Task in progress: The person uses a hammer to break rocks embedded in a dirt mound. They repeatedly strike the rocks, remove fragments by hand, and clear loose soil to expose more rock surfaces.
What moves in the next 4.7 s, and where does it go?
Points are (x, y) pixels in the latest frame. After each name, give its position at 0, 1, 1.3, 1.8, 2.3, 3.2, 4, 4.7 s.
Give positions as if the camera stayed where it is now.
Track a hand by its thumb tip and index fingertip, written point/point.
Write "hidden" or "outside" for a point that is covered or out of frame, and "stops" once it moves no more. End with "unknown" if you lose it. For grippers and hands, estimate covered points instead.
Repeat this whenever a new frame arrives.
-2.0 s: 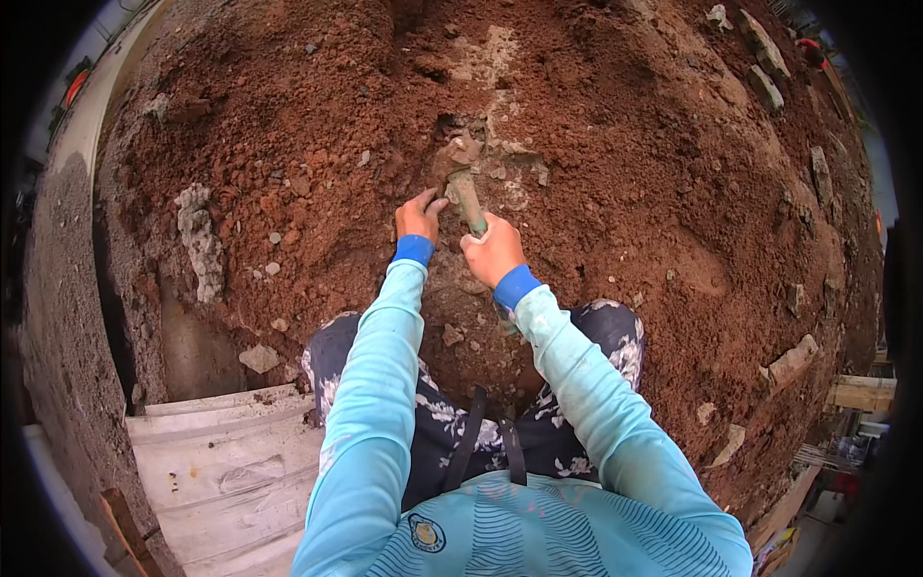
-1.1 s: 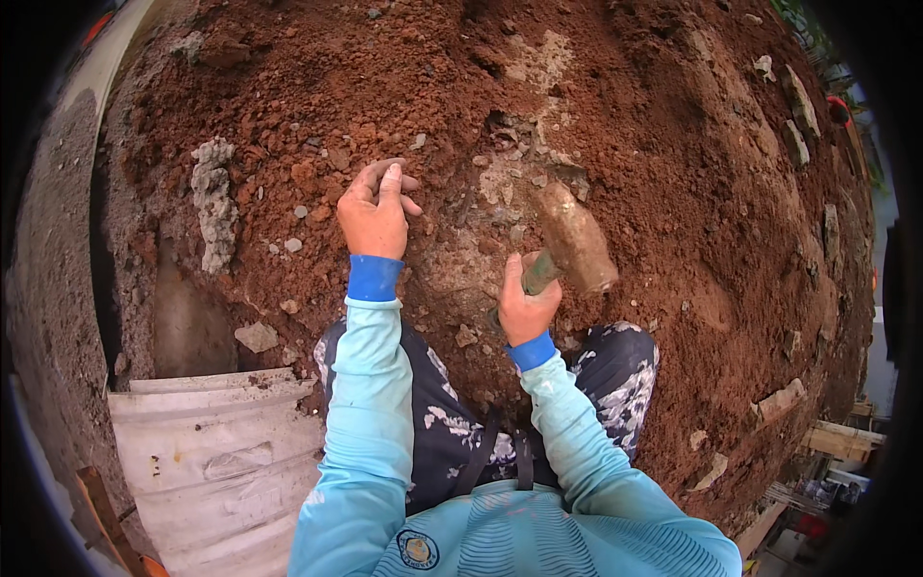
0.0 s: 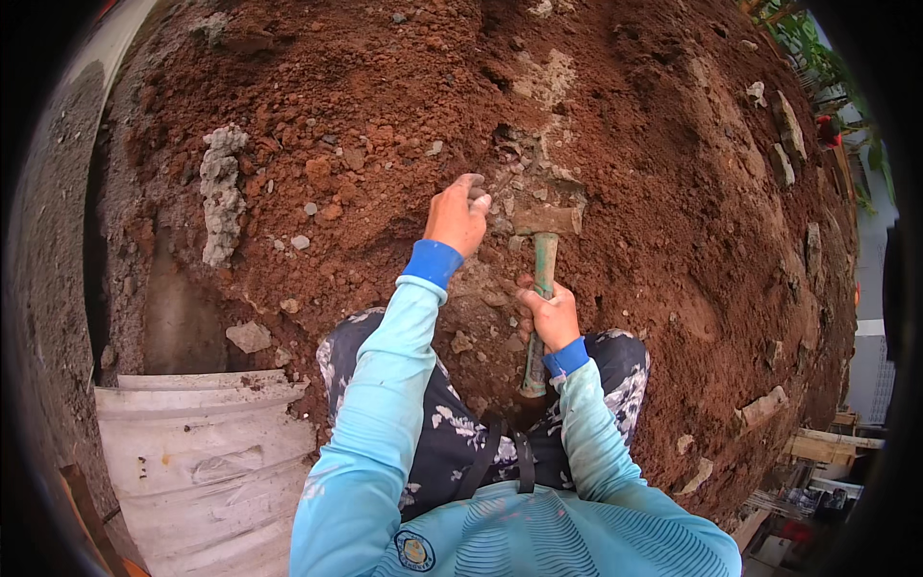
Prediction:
green-handled club hammer: (545, 263) (529, 303) (503, 296) hidden hidden (581, 229) (546, 324) (527, 352)
steel chisel: (475, 193) (464, 283) hidden hidden hidden (426, 247) (417, 251) (443, 252)
left hand: (483, 197)/(477, 178) (490, 273)/(474, 279) (463, 235)/(432, 240) (487, 259)/(476, 256) (505, 278)/(491, 279) (413, 182)/(442, 212) (399, 180)/(433, 209) (453, 192)/(473, 224)
right hand: (521, 292)/(524, 287) (506, 318)/(506, 320) (478, 323)/(475, 333) (461, 340)/(456, 346) (442, 360)/(435, 364) (562, 249)/(557, 257) (540, 336)/(538, 344) (519, 369)/(516, 371)

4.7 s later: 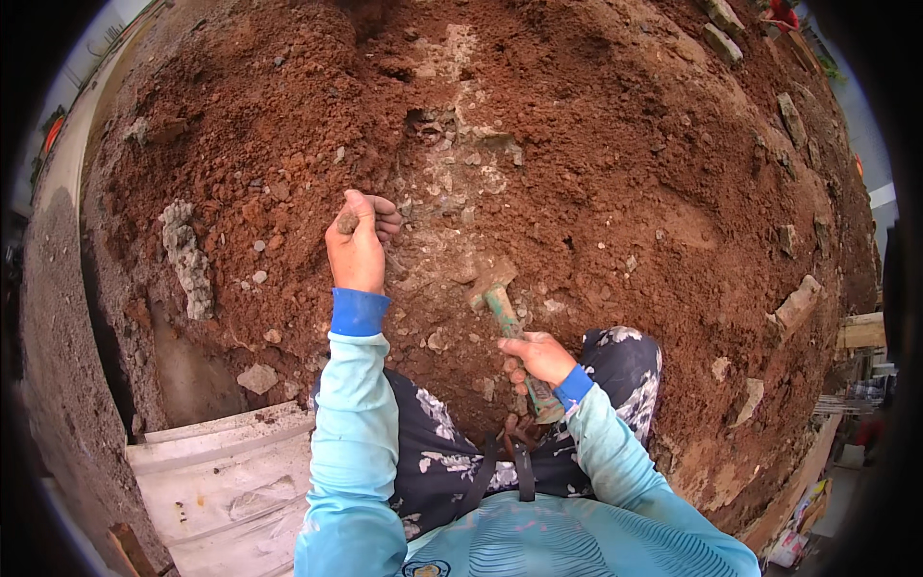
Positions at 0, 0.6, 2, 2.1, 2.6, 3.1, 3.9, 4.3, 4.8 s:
green-handled club hammer: (506, 317) (499, 299) (616, 259) (642, 261) (706, 240) (677, 235) (567, 270) (575, 259) (576, 263)
steel chisel: (366, 242) (363, 228) (504, 231) (510, 230) (523, 235) (513, 231) (504, 240) (488, 271) (406, 266)
left hand: (351, 186)/(389, 208) (384, 189)/(380, 226) (521, 219)/(505, 232) (525, 216)/(511, 229) (532, 227)/(521, 230) (525, 215)/(513, 226) (523, 223)/(511, 228) (514, 283)/(513, 276) (417, 244)/(409, 247)
right hand: (503, 336)/(502, 340) (486, 319)/(490, 323) (591, 280)/(595, 277) (607, 273)/(609, 272) (664, 237)/(663, 245) (633, 233)/(635, 247) (545, 293)/(552, 299) (551, 276)/(557, 284) (551, 282)/(554, 289)

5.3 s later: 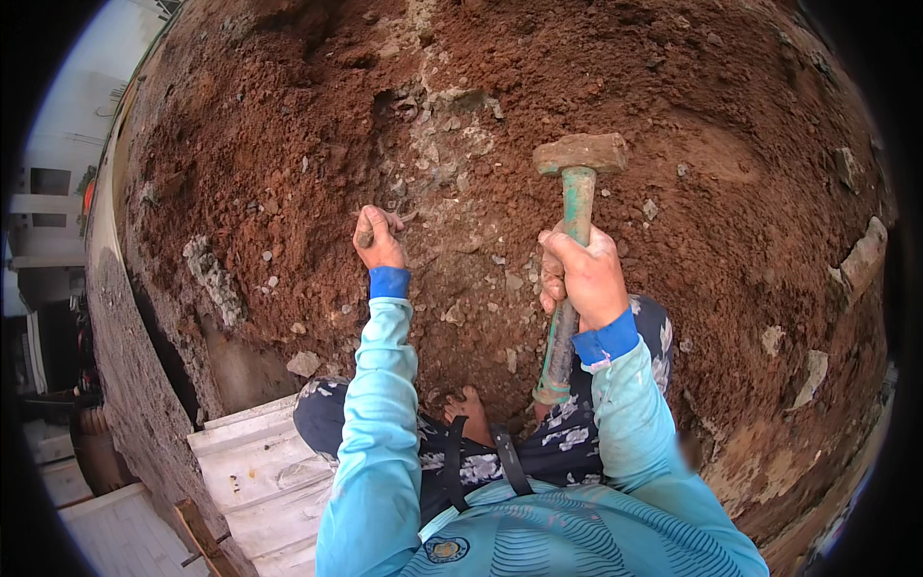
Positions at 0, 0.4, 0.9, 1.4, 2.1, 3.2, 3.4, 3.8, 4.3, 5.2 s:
green-handled club hammer: (577, 213) (579, 211) (574, 213) (549, 217) (492, 232) (530, 134) (513, 270) (517, 181) (566, 120) (529, 260)
steel chisel: (381, 229) (381, 260) (421, 276) (423, 267) (320, 222) (317, 235) (314, 232) (322, 225) (329, 227) (336, 232)
left hand: (369, 203)/(383, 224) (373, 231)/(391, 253) (425, 254)/(436, 278) (451, 258)/(441, 268) (297, 199)/(344, 204) (288, 214)/(339, 218) (285, 210)/(337, 215) (292, 204)/(344, 210) (300, 204)/(350, 212) (306, 205)/(358, 219)
right hand: (546, 236)/(552, 245) (550, 232)/(556, 242) (545, 236)/(552, 248) (525, 240)/(534, 252) (479, 261)/(488, 265) (510, 163)/(520, 170) (514, 284)/(523, 289) (505, 205)/(512, 210) (521, 159)/(529, 167) (514, 285)/(523, 289)

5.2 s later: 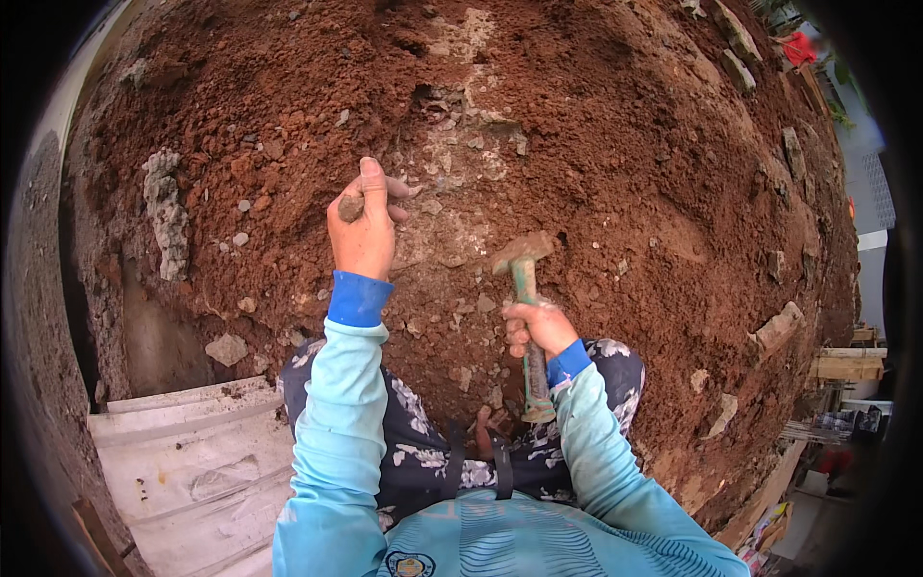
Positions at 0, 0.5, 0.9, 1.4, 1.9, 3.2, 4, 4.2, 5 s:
green-handled club hammer: (525, 286) (482, 301) (625, 203) (545, 230) (501, 288) (584, 277) (743, 309) (558, 283) (798, 332)
steel chisel: (378, 201) (390, 207) (403, 213) (387, 208) (399, 207) (520, 250) (514, 242) (504, 237) (504, 237)
left hand: (367, 157)/(400, 196) (383, 164)/(409, 208) (394, 170)/(418, 213) (365, 168)/(399, 207) (392, 165)/(416, 205) (530, 230)/(515, 247) (521, 227)/(512, 236) (524, 222)/(511, 236) (519, 238)/(511, 232)
right hand: (507, 305)/(512, 311) (462, 319)/(464, 323) (581, 213)/(584, 228) (515, 253)/(520, 263) (484, 306)/(487, 310) (564, 305)/(568, 319) (665, 266)/(663, 270) (539, 311)/(546, 318) (722, 252)/(714, 273)

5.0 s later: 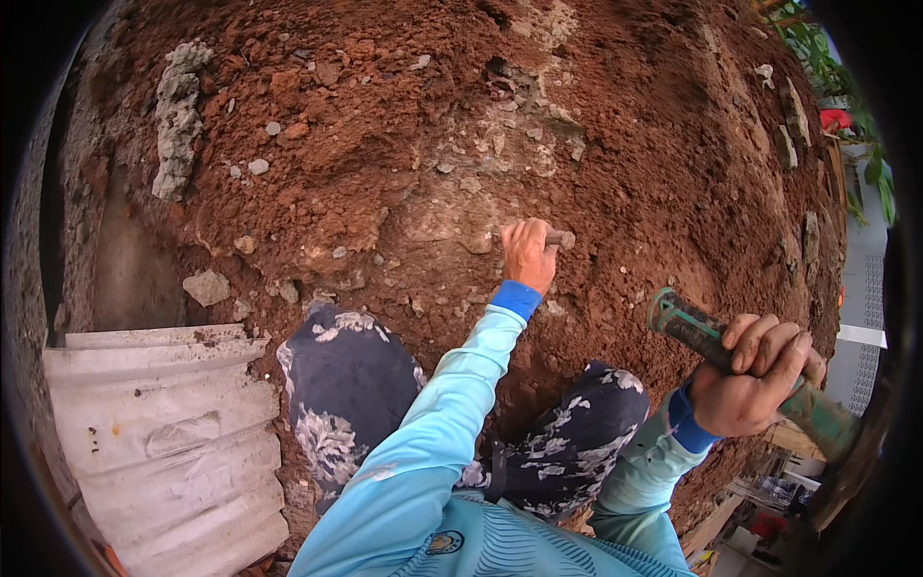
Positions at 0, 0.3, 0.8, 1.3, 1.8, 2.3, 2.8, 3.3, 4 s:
green-handled club hammer: (810, 408) (672, 296) (638, 289) (589, 294) (588, 289) (607, 264) (603, 264) (608, 281) (698, 233)
left hand: (550, 241)/(546, 233) (546, 239)/(544, 229) (546, 238)/(542, 224) (542, 235)/(544, 222) (537, 241)/(541, 220) (530, 245)/(529, 213) (531, 262)/(531, 222) (522, 268)/(524, 225) (515, 263)/(516, 220)
right hand: (771, 326)/(759, 340) (628, 318)/(630, 333) (602, 321)/(607, 334) (566, 326)/(571, 332) (559, 315)/(563, 317) (621, 305)/(625, 300) (623, 302)/(628, 302) (629, 319)/(627, 302) (633, 271)/(630, 253)

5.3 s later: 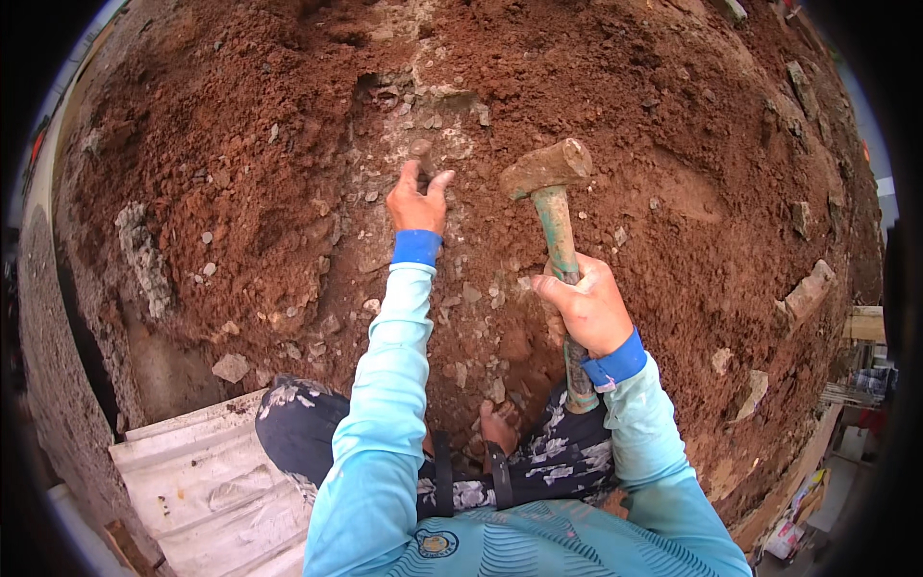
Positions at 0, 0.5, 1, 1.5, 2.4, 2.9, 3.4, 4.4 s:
green-handled club hammer: (557, 231) (720, 171) (753, 124) (803, 110) (552, 109) (551, 199) (547, 227) (548, 181)
steel chisel: (423, 176) (485, 186) (472, 182) (468, 191) (472, 185) (443, 156) (425, 156) (413, 158)
left hand: (447, 177)/(429, 165) (493, 189)/(478, 184) (483, 182)/(465, 178) (474, 183)/(459, 179) (477, 190)/(464, 176) (480, 192)/(461, 177) (418, 158)/(393, 150) (436, 163)/(413, 165)
right hand: (538, 280)/(548, 286) (631, 184)/(636, 214) (640, 121)/(648, 146) (668, 65)/(680, 95) (529, 185)/(550, 187) (568, 257)/(566, 242) (528, 281)/(539, 287) (521, 224)/(530, 229)

